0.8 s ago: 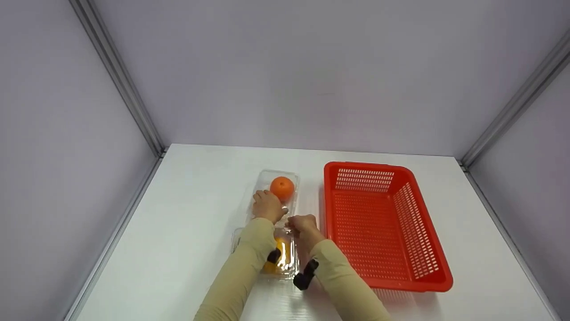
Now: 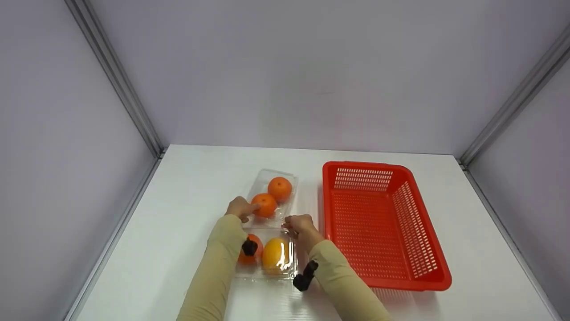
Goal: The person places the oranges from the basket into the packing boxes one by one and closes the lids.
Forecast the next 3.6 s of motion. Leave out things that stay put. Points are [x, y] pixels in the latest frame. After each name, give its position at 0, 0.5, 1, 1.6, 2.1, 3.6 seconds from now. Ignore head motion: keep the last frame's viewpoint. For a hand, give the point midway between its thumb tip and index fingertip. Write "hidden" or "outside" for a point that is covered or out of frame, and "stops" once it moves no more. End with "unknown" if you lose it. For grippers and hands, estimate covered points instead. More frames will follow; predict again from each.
left hand: [257, 206] [251, 203] [252, 204] [244, 198] [252, 206] [241, 198]

